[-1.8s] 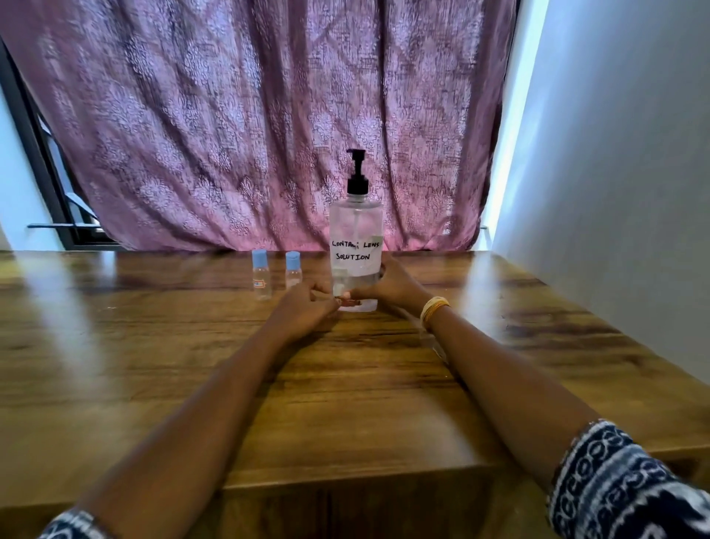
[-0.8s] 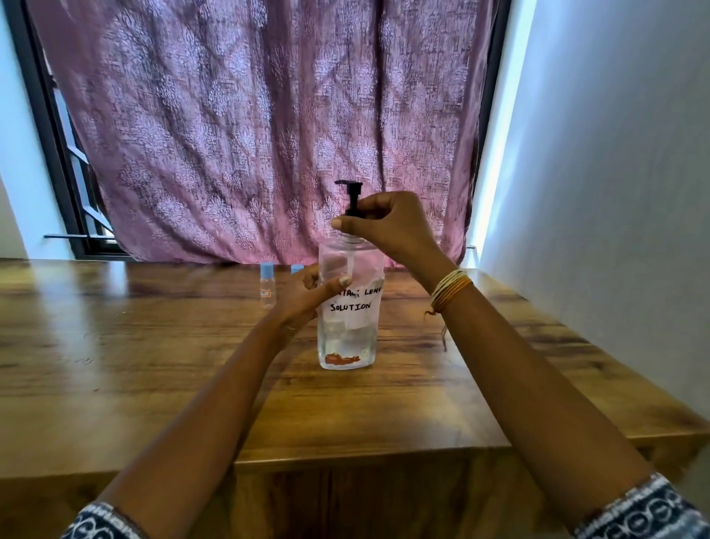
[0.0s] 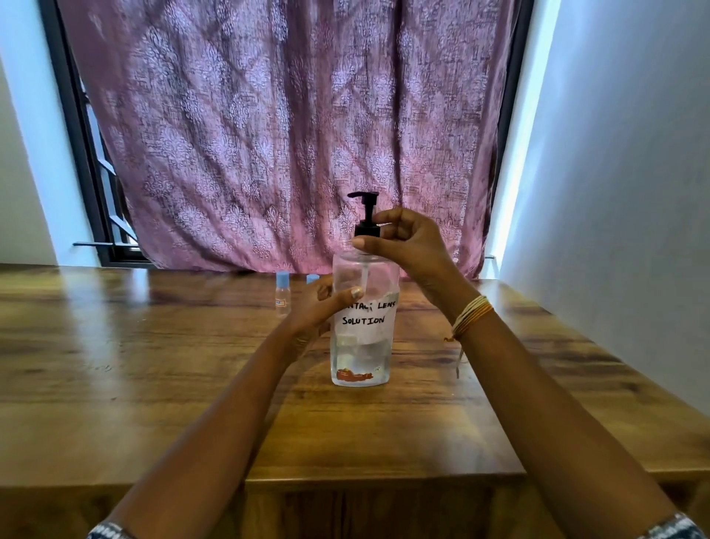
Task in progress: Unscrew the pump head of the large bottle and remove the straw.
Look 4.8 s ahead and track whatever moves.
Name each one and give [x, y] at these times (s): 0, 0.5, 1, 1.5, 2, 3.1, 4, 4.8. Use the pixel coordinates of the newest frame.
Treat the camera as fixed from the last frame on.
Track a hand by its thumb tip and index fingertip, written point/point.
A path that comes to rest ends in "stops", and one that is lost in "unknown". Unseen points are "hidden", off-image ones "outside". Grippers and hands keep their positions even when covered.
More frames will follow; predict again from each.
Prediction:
black pump head with straw: [367, 229] [372, 226] [370, 225] [370, 224] [371, 222] [368, 224] [476, 92] [476, 311]
left hand: [367, 298]/[366, 282] [370, 301]/[366, 282] [364, 292]/[363, 277] [360, 288]/[362, 276] [359, 287]/[361, 275] [354, 287]/[362, 277] [360, 286]/[367, 278] [362, 294]/[369, 280]
right hand: [360, 247]/[372, 224] [353, 240]/[362, 220] [355, 241]/[362, 218] [349, 240]/[362, 213] [353, 237]/[364, 213] [359, 239]/[360, 219] [478, 78]/[475, 81] [469, 308]/[485, 310]

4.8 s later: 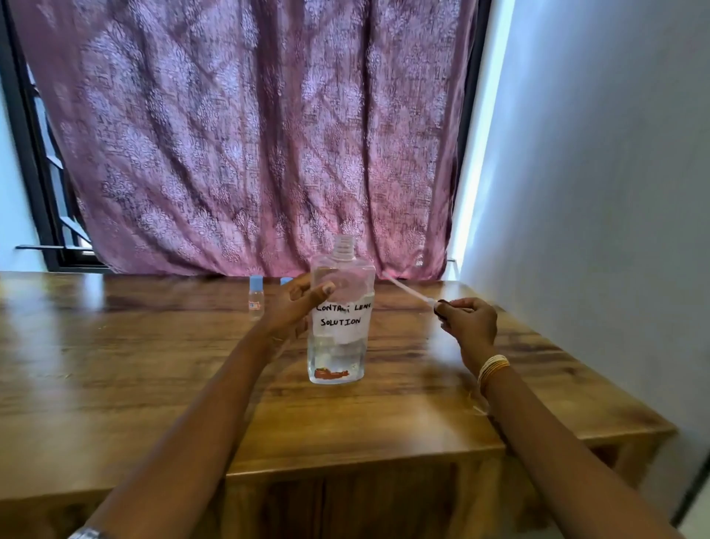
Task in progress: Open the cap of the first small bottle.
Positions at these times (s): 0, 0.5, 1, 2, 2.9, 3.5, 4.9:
large clear labelled bottle: [339, 319] [343, 319] [342, 316] [389, 296] stops
black pump head with straw: [440, 308] [445, 338] stops
small clear bottle: hidden hidden hidden [285, 302] [284, 304] [313, 334] [321, 343]
light blue cap: [285, 280] [285, 280] [285, 280] [285, 280] [284, 287] [315, 310] [323, 312]
left hand: [339, 292]/[343, 281] [339, 294]/[341, 278] [337, 293]/[334, 270] [302, 328]/[304, 326] [270, 310]/[273, 320] [302, 327]/[314, 328] [323, 349]/[326, 341]
right hand: [434, 306]/[448, 307] [462, 315]/[466, 328] [329, 355]/[345, 309] [369, 367]/[381, 354] [279, 308]/[282, 315] [305, 353]/[312, 334] [308, 317]/[313, 312]

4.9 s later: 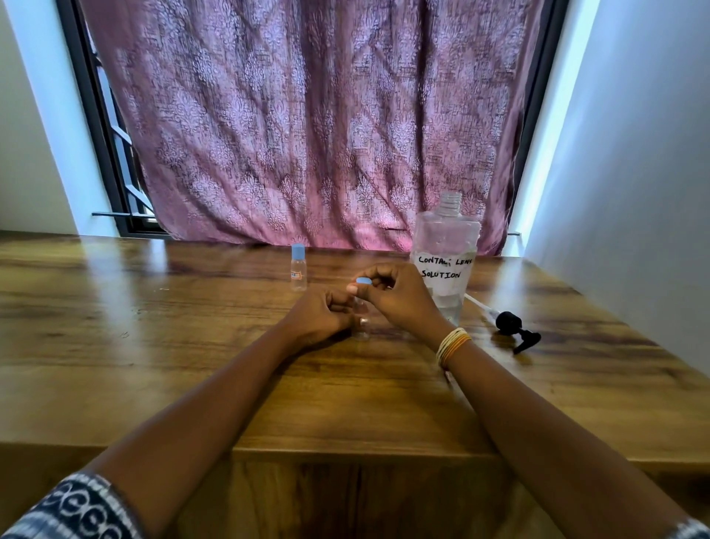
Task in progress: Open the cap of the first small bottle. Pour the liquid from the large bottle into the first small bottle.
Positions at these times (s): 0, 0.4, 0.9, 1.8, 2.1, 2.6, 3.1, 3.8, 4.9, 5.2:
large clear labelled bottle: [443, 270] [443, 270] [443, 270] [443, 270] [443, 270] [443, 270] [443, 270] [430, 270] [422, 269] [422, 267]
small clear bottle: [362, 317] [360, 316] [360, 318] [359, 316] [352, 313] [345, 304] [344, 305] [353, 311] stops
light blue cap: [364, 284] [359, 289] [360, 289] [361, 286] [358, 268] [354, 278] [351, 289] [351, 289] hidden hidden
left hand: [364, 323]/[367, 315] [361, 323]/[365, 313] [364, 323]/[366, 313] [363, 325]/[365, 314] [357, 322]/[359, 310] [346, 321]/[348, 311] [345, 321]/[347, 305] [366, 316]/[363, 302] [358, 295]/[359, 289] [359, 297]/[360, 290]
right hand: [349, 289]/[354, 283] [361, 287]/[351, 274] [361, 299]/[354, 268] [355, 297]/[354, 269] [356, 274]/[364, 262] [353, 290]/[352, 279] [374, 322]/[372, 326] [430, 235]/[444, 224] [393, 290]/[388, 247] [391, 288]/[385, 247]

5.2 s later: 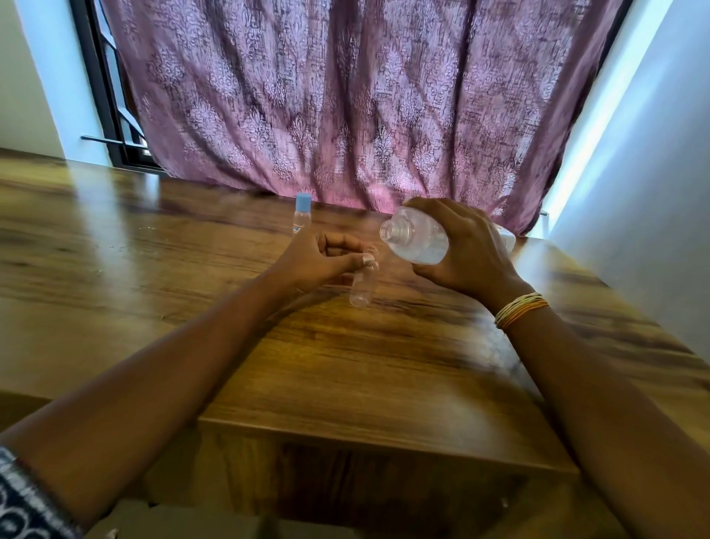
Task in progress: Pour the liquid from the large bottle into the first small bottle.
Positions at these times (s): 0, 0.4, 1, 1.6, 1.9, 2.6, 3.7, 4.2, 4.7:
large clear labelled bottle: [446, 237] [447, 233] [448, 229] [450, 226] stops
right hand: [407, 257]/[406, 208] [402, 252]/[403, 208] [398, 247]/[402, 208] [400, 246]/[403, 207] stops

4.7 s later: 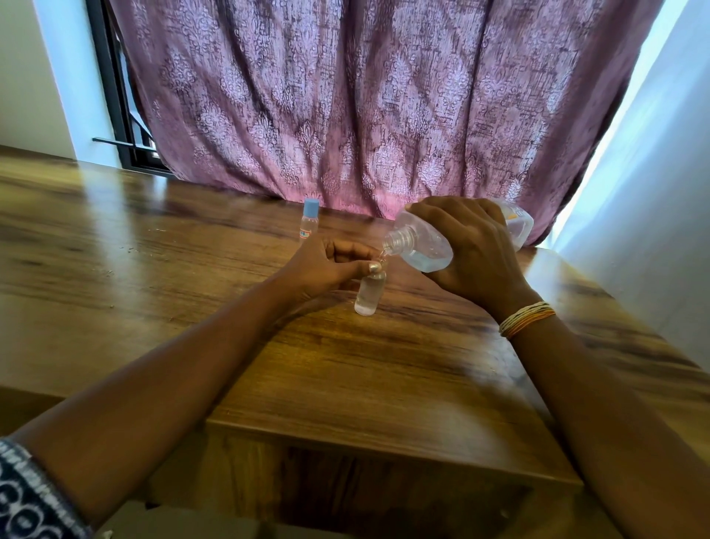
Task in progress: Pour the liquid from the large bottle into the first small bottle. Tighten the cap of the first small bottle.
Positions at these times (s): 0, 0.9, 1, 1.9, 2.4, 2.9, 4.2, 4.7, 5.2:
large clear labelled bottle: [459, 232] [445, 229] [449, 235] [476, 238] stops
light blue cap: hidden hidden hidden hidden hidden [386, 260] [369, 248] stops
left hand: [376, 271]/[381, 260] [376, 270]/[383, 261] [375, 272]/[384, 261] [371, 291]/[378, 269] [360, 295]/[364, 274] [361, 287]/[367, 267] stops
right hand: [407, 249]/[412, 211] [415, 240]/[436, 184] [422, 230]/[451, 174] [488, 213]/[498, 196] [409, 240]/[404, 225] [384, 268]/[376, 256] [354, 259]/[371, 246] [368, 259]/[365, 232] [367, 256]/[367, 222]

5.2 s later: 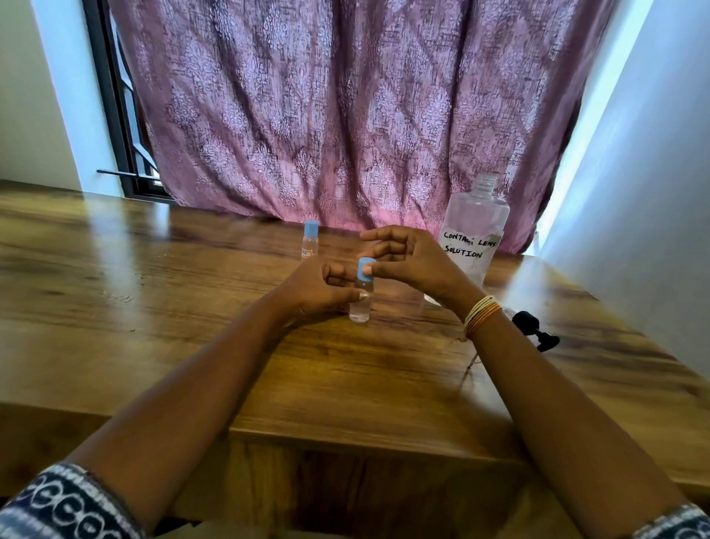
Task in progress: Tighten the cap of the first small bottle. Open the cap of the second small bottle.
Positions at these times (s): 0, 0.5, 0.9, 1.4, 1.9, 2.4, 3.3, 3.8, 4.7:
small clear bottle: [361, 301] [361, 302] [361, 301] [357, 298] [354, 291] [356, 259] [355, 252] stops
light blue cap: [366, 268] [366, 267] [366, 269] [363, 268] [359, 260] [360, 234] stops
small clear bottle: [309, 248] [309, 248] [309, 248] [309, 248] [309, 248] [309, 248] [306, 247] [352, 292] [364, 297]
light blue cap: [311, 229] [311, 229] [311, 229] [311, 229] [311, 229] [311, 229] [310, 229] [358, 263] [368, 267]
left hand: [362, 298]/[371, 284] [361, 298]/[368, 287] [360, 299]/[369, 288] [362, 298]/[365, 280] [359, 287]/[355, 265] [315, 261]/[321, 261] [291, 255]/[296, 249] [341, 272]/[349, 267] [370, 298]/[372, 292]
right hand: [367, 272]/[365, 240] [356, 283]/[357, 243] [366, 280]/[362, 251] [361, 284]/[361, 245] [353, 306]/[355, 278] [355, 279]/[356, 255] [301, 253]/[308, 263] [346, 296]/[352, 288] [352, 273]/[363, 266]

